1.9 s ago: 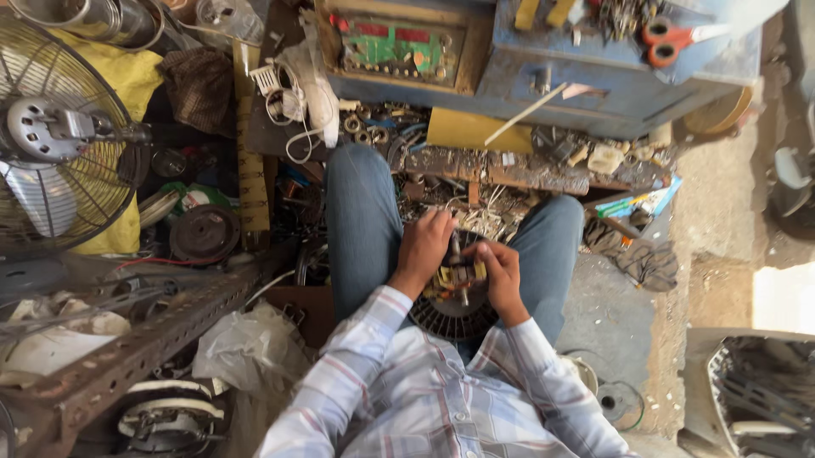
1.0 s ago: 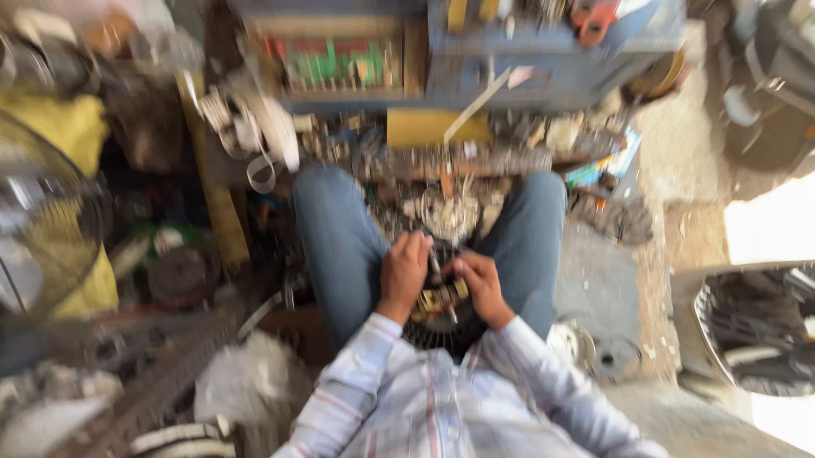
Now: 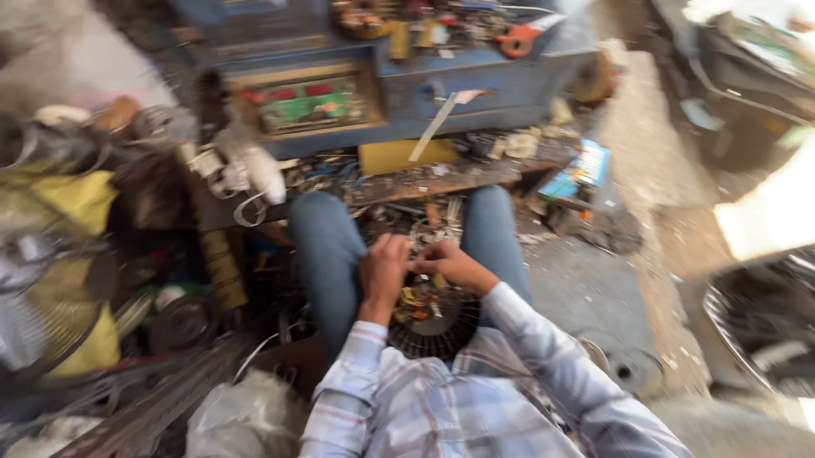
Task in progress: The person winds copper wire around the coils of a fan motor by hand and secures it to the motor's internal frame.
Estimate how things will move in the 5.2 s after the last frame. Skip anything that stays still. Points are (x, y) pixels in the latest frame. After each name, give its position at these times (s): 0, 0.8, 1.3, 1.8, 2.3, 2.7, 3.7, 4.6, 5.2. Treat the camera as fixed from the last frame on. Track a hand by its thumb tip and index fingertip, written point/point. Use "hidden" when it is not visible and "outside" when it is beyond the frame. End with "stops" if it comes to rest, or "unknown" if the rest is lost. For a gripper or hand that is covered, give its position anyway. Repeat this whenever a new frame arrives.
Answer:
fan motor stator with shaft: (419, 300) (410, 285) stops
left hand: (407, 240)/(402, 245) (456, 353)/(455, 343) (411, 342)/(406, 341) (390, 227)/(378, 232) (421, 299)/(419, 300) (415, 329)/(412, 320) (424, 350)/(418, 342) (399, 222)/(387, 225) (415, 337)/(413, 334)
right hand: (412, 268)/(420, 271) (419, 264)/(416, 262) (430, 308)/(421, 294) (434, 258)/(447, 261) (416, 266)/(412, 262) (441, 293)/(437, 281) (435, 253)/(424, 248) (400, 257)/(394, 253) (427, 265)/(422, 262)

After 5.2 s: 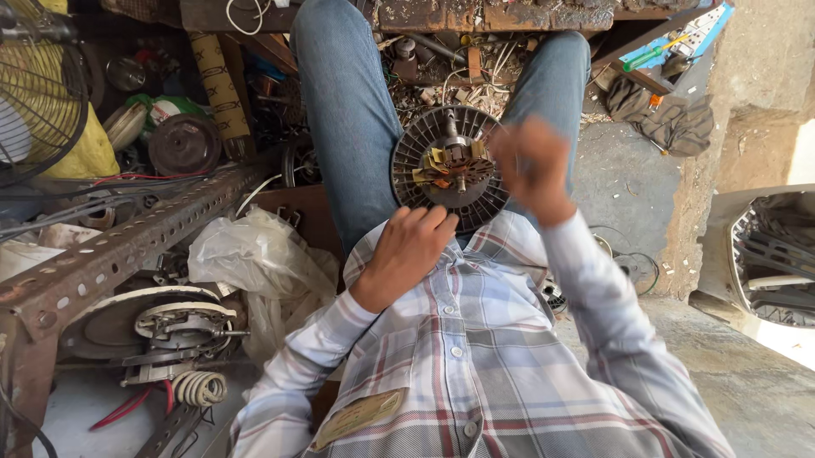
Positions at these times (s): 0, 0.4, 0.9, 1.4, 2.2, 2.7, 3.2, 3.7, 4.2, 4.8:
left hand: (448, 230)/(447, 226) (435, 137)/(418, 141) (468, 103)/(456, 100) (446, 241)/(439, 231) (453, 85)/(447, 90) (439, 235)/(445, 229) (439, 112)/(418, 119) (470, 152)/(458, 154) (432, 212)/(424, 216) (466, 81)/(460, 86)
right hand: (485, 150)/(481, 145) (460, 222)/(459, 186) (469, 125)/(467, 121) (467, 185)/(458, 173) (455, 126)/(450, 123) (495, 143)/(492, 138) (462, 213)/(463, 186) (469, 132)/(464, 130) (456, 214)/(454, 192) (457, 129)/(452, 121)

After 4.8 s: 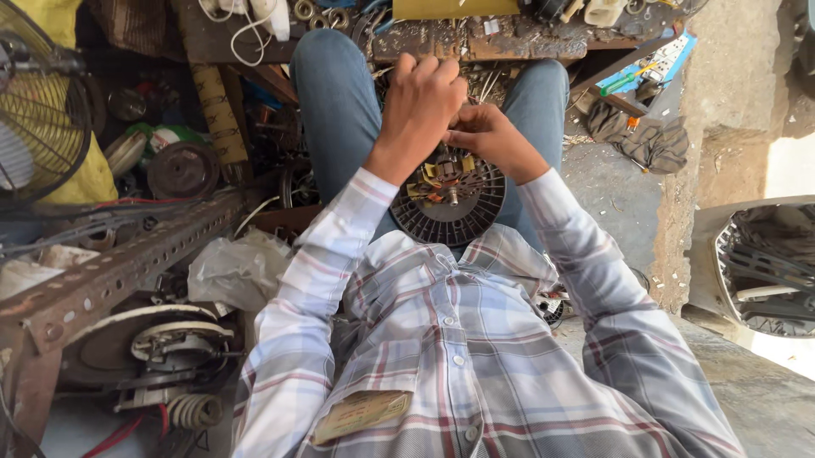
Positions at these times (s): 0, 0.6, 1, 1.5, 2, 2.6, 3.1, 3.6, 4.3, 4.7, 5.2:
fan motor stator with shaft: (448, 173) (446, 167) (445, 172) (453, 173) (443, 163) (448, 163) (447, 156) (443, 161) (453, 166) (446, 160) (446, 165)
left hand: (457, 89)/(452, 93) (437, 239)/(430, 239) (431, 132)/(417, 133) (461, 116)/(455, 127) (433, 231)/(426, 234) (438, 114)/(431, 109) (463, 172)/(455, 179) (423, 193)/(413, 199) (464, 107)/(462, 101) (439, 219)/(441, 212) (436, 124)/(424, 124)
right hand: (450, 135)/(445, 128) (463, 184)/(462, 182) (454, 216)/(454, 197) (464, 128)/(460, 126) (477, 158)/(469, 161) (471, 171)/(485, 174) (458, 142)/(452, 136) (458, 201)/(448, 184) (459, 130)/(453, 122) (475, 137)/(473, 132) (453, 210)/(451, 178)

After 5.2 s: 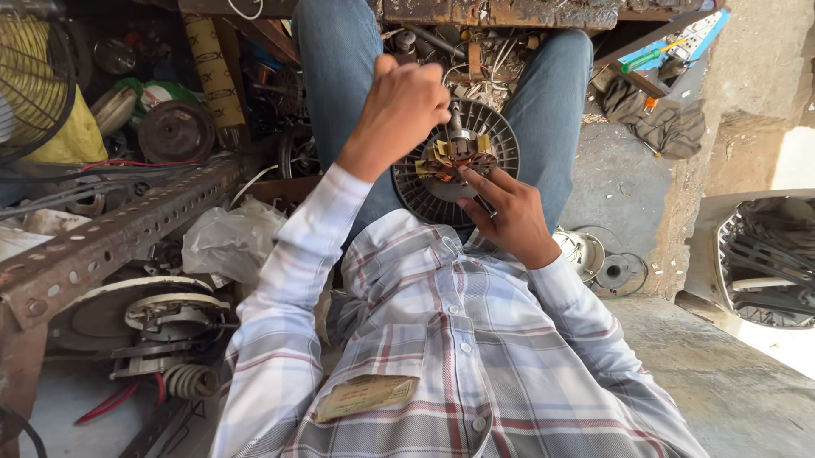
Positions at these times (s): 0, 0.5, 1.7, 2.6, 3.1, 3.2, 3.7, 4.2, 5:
left hand: (451, 113)/(438, 112) (495, 120)/(482, 124) (465, 82)/(456, 79) (473, 181)/(469, 191) (428, 208)/(412, 214) (429, 167)/(412, 175) (456, 98)/(447, 93) (469, 184)/(464, 189) (445, 125)/(437, 120)
right hand: (465, 204)/(465, 172) (483, 113)/(477, 107) (481, 118)/(485, 113) (471, 125)/(472, 121) (461, 187)/(458, 168) (463, 191)/(461, 169) (490, 114)/(497, 127) (473, 129)/(468, 122) (457, 199)/(457, 172)

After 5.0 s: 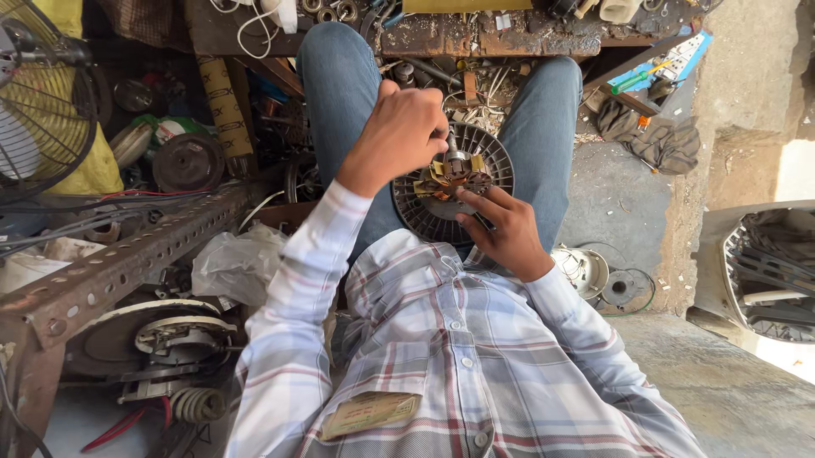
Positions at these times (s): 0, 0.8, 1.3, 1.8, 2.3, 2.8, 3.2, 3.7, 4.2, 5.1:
fan motor stator with shaft: (456, 173) (459, 167) (457, 165) (457, 162) (457, 159) (456, 158) (459, 177) (458, 164) (467, 159) (467, 159)
thin copper wire: hidden hidden hidden hidden hidden hidden (377, 115) (384, 126) (376, 155) hidden
left hand: (446, 147)/(438, 143) (465, 197)/(465, 195) (465, 202)/(462, 197) (470, 199)/(472, 172) (473, 207)/(471, 168) (478, 211)/(473, 171) (472, 207)/(480, 180) (470, 202)/(473, 173) (448, 242)/(434, 240) (463, 80)/(454, 83)
right hand: (459, 217)/(458, 191) (473, 148)/(468, 144) (492, 179)/(486, 152) (489, 142)/(488, 136) (479, 115)/(474, 111) (488, 117)/(486, 118) (506, 124)/(504, 124) (483, 93)/(481, 93) (493, 120)/(496, 113) (479, 122)/(483, 120)

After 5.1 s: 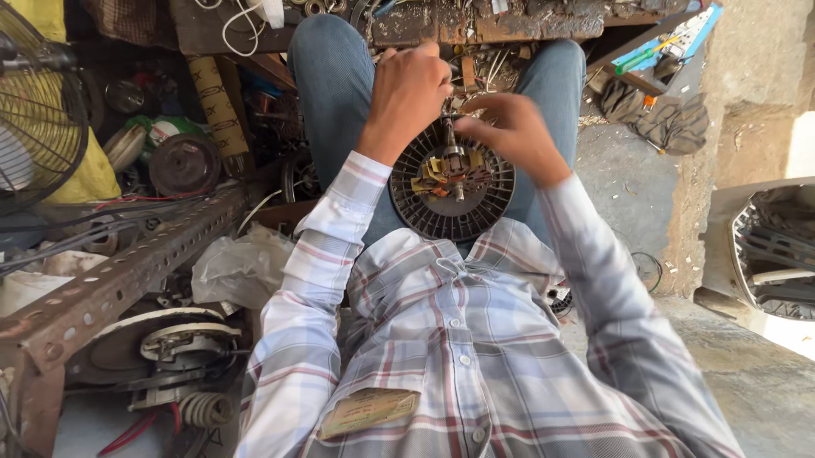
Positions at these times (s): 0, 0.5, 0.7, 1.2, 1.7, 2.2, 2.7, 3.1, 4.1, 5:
fan motor stator with shaft: (455, 168) (454, 168) (454, 167) (448, 163) (460, 203) (485, 264) (487, 260) (462, 184) (432, 181) (443, 170)
thin copper wire: hidden hidden hidden hidden hidden (470, 185) (458, 173) (448, 130) hidden hidden
left hand: (447, 84)/(438, 88) (467, 234)/(459, 229) (448, 246)/(447, 239) (427, 133)/(419, 129) (448, 121)/(439, 125) (485, 121)/(470, 119) (457, 104)/(445, 101) (433, 67)/(427, 72) (425, 116)/(419, 125) (426, 108)/(419, 117)
right hand: (465, 128)/(470, 126) (474, 151)/(464, 146) (484, 160)/(481, 159) (450, 214)/(451, 180) (507, 190)/(490, 178) (498, 300)/(518, 249) (484, 272)/(494, 226) (463, 225)/(473, 167) (440, 247)/(422, 235) (476, 141)/(476, 143)

